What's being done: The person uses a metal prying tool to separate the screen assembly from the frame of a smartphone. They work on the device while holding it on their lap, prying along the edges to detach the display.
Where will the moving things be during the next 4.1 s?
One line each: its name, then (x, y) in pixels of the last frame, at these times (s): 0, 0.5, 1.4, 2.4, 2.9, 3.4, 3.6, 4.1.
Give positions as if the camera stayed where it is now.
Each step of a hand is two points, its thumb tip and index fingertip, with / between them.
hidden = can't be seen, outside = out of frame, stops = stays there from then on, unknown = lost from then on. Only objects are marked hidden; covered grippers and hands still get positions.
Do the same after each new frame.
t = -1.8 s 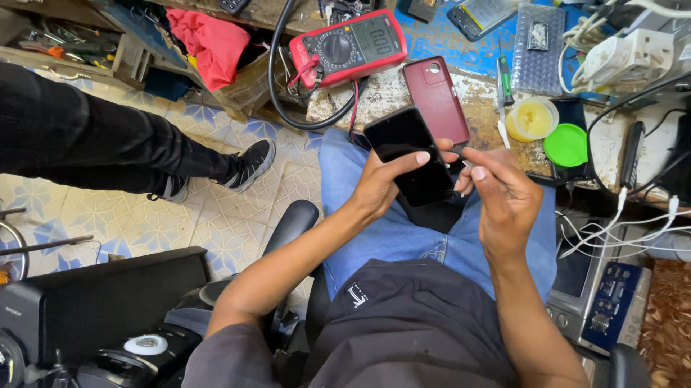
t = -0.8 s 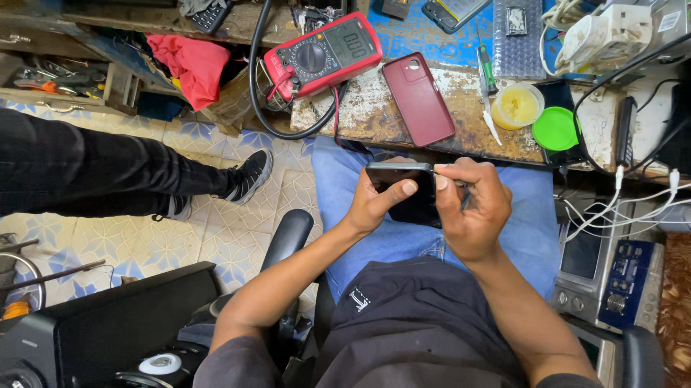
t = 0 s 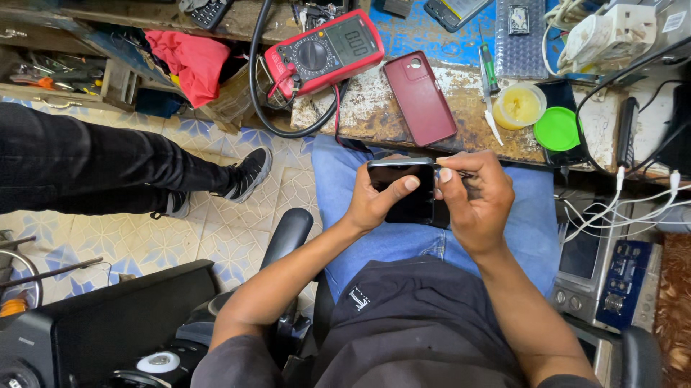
black smartphone: (404, 191) (405, 191) (411, 180) (412, 174) (402, 194) (383, 160) (373, 153) (360, 144)
thin metal prying tool: (441, 167) (442, 166) (448, 156) (442, 155) (438, 151) (431, 151) (425, 164) (408, 200)
left hand: (421, 182)/(416, 190) (422, 181)/(421, 185) (436, 178)/(423, 189) (426, 185)/(425, 167) (419, 177)/(423, 167) (404, 161)/(409, 150) (382, 157)/(402, 155) (360, 145)/(379, 147)
right hand: (451, 176)/(446, 169) (449, 175)/(446, 168) (451, 163)/(447, 154) (448, 164)/(445, 166) (441, 158)/(438, 154) (449, 165)/(447, 158) (457, 173)/(454, 162) (415, 208)/(413, 199)

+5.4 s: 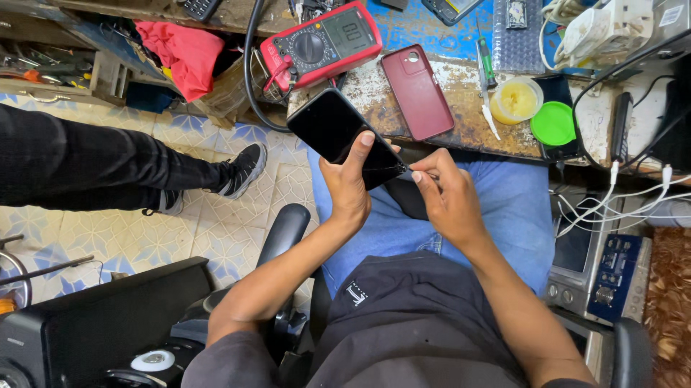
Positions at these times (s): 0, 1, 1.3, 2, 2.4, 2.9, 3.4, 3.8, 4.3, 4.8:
black smartphone: (345, 139) (343, 137) (354, 134) (356, 138) (357, 139) (363, 141) (389, 136) (420, 224) (437, 196) (408, 165)
thin metal prying tool: (412, 171) (403, 158) (423, 169) (418, 177) (419, 177) (413, 175) (470, 152) (460, 154) (450, 157) (441, 159)
left hand: (385, 139)/(366, 136) (365, 129)/(350, 126) (369, 135)/(371, 142) (375, 142)/(378, 146) (378, 143)/(377, 143) (407, 142)/(387, 140) (412, 143)/(411, 133) (444, 246)/(446, 234) (435, 198)/(436, 193) (395, 135)/(403, 141)
right hand: (421, 175)/(416, 174) (411, 167)/(409, 164) (430, 176)/(424, 170) (427, 183)/(418, 176) (428, 184)/(419, 176) (423, 177)/(418, 174) (476, 163)/(470, 148) (430, 173)/(434, 172) (471, 158)/(470, 153) (446, 168)/(441, 164)

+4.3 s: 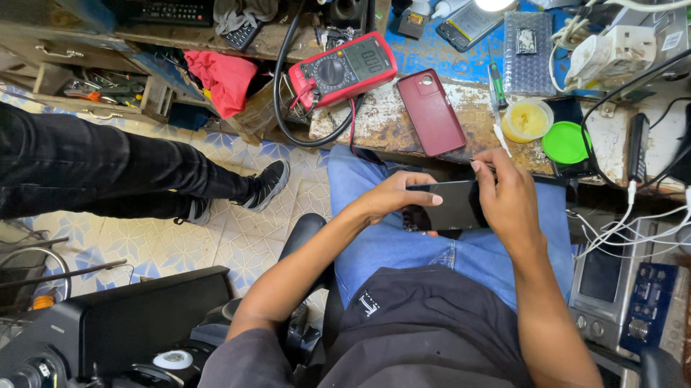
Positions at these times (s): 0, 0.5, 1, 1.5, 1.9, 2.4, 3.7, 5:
black smartphone: (445, 206) (418, 176) (421, 190) (430, 201) (427, 207) (425, 213) (424, 212) (411, 201)
thin metal prying tool: (456, 168) (448, 171) (452, 171) (462, 168) (465, 174) (464, 189) (473, 187) (456, 199)
left hand: (442, 207)/(443, 203) (406, 149)/(413, 154) (409, 160)/(420, 160) (403, 164)/(432, 160) (396, 171)/(431, 167) (393, 185)/(457, 200) (427, 192)/(465, 195) (404, 169)/(435, 161)
right hand: (478, 171)/(477, 167) (453, 180)/(448, 176) (462, 176)/(457, 171) (471, 174)/(465, 167) (475, 185)/(472, 174) (473, 201)/(469, 194) (477, 195)/(468, 188) (463, 205)/(466, 199)

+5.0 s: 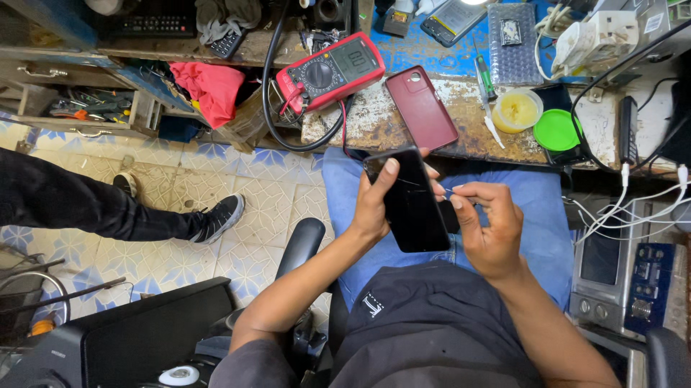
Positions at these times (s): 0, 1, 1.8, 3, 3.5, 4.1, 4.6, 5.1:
black smartphone: (408, 199) (473, 207) (419, 175) (377, 146) (376, 146) (379, 148) (373, 148) (371, 149)
left hand: (398, 168)/(429, 157) (430, 196)/(430, 188) (432, 179)/(431, 161) (393, 151)/(387, 144) (399, 153)/(385, 139) (415, 156)/(394, 138) (398, 146)/(387, 136) (387, 148)/(378, 137)
right hand: (460, 200)/(462, 193) (518, 187)/(530, 186) (479, 158)/(479, 165) (418, 182)/(410, 183) (412, 189)/(412, 189) (416, 191)/(416, 188) (418, 176)/(414, 173) (422, 174)/(414, 171)

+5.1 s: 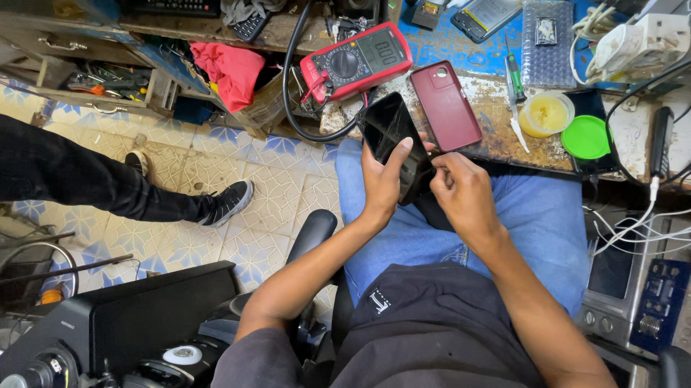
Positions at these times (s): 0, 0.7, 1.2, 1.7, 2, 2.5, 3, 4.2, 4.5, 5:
small SIM card tray: hidden hidden (440, 173) (440, 174) (442, 173) (443, 174) (444, 172) (426, 84) stops
right hand: (443, 175)/(435, 171) (444, 178)/(435, 170) (447, 179)/(439, 169) (445, 176)/(441, 170) (447, 174)/(440, 169) (450, 174)/(440, 169) (453, 173)/(441, 168) (438, 89)/(431, 80) (454, 90)/(452, 82) (486, 127)/(488, 117)

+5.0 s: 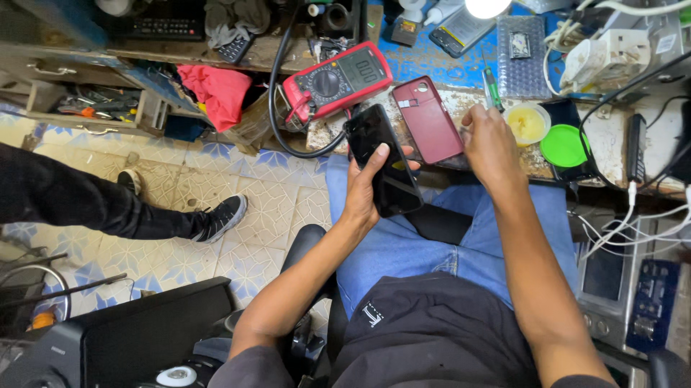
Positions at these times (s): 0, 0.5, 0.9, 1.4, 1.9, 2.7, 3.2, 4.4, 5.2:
black smartphone: (383, 161) (381, 163) (381, 163) (379, 162) (380, 162) (374, 172) (375, 172) (380, 161) (377, 156)
thin metal prying tool: hidden (462, 136) (471, 134) (431, 169) (422, 173) (414, 180) (410, 198) (420, 211) (423, 202)
left hand: (388, 154)/(392, 150) (389, 155)/(396, 151) (389, 157)/(397, 155) (385, 155)/(392, 155) (386, 155)/(393, 153) (381, 162)/(396, 157) (384, 164)/(396, 160) (388, 175)/(404, 160) (389, 168)/(402, 153)
right hand: (467, 139)/(469, 130) (471, 147)/(471, 144) (478, 147)/(485, 141) (435, 179)/(438, 170) (428, 184)/(427, 167) (425, 185)/(425, 179) (422, 206)/(421, 202) (431, 220)/(425, 216) (435, 211)/(425, 201)

